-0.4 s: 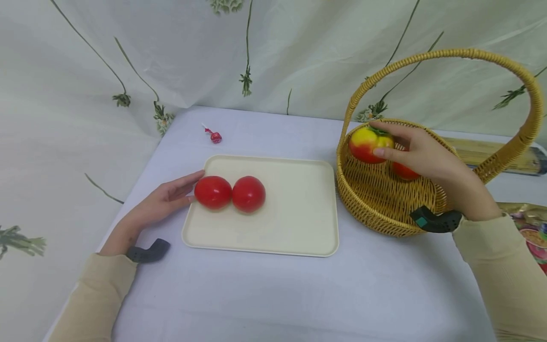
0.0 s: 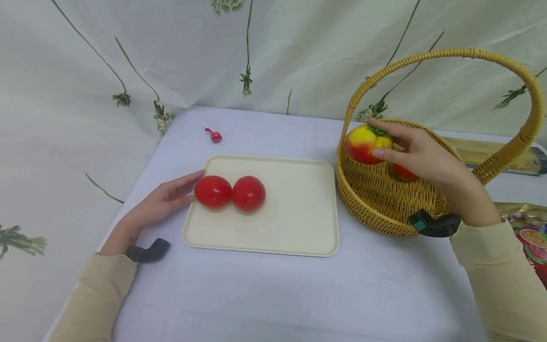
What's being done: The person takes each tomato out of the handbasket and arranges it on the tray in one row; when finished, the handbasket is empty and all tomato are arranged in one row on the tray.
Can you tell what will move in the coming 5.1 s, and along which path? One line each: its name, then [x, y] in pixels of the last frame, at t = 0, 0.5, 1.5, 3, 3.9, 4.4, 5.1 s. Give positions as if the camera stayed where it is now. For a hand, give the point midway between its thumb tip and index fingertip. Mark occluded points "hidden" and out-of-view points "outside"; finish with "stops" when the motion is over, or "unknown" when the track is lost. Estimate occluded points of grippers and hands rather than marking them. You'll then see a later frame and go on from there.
yellow and red tomato with green stem: [368, 144] [352, 146] [288, 190] [284, 196] stops
right hand: [359, 137] [340, 141] [274, 186] [271, 186] [349, 127] [396, 106] [415, 106]

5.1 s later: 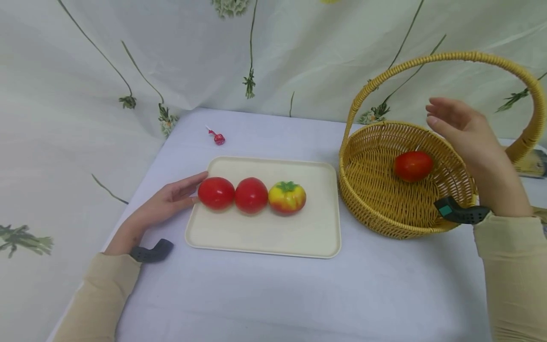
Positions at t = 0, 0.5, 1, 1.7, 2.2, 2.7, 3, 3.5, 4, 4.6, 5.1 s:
red tomato with yellowish top: [414, 166] [414, 166] [414, 166] [414, 166] [414, 166] [413, 166] [413, 166] [413, 166] [412, 163] [409, 157] [404, 153]
right hand: [417, 108] [416, 116] [408, 130] [401, 139] [398, 146] [395, 150] [395, 151] [393, 154] [393, 151] [392, 147] [388, 143]

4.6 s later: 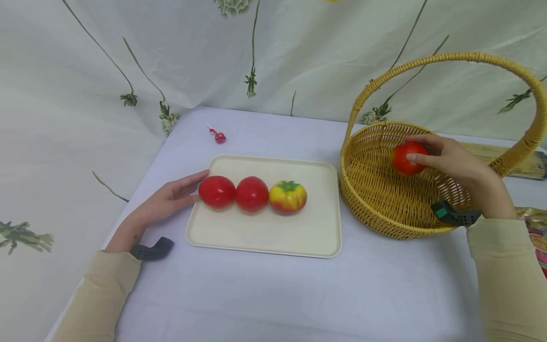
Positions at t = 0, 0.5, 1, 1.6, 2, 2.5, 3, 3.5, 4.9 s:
red tomato with yellowish top: [410, 158] [405, 154] [380, 161] [344, 178] [334, 186] [320, 205] [318, 210] [317, 209] hidden
right hand: [394, 147] [389, 144] [364, 153] [330, 168] [319, 180] [303, 202] [301, 205] [302, 200] unknown

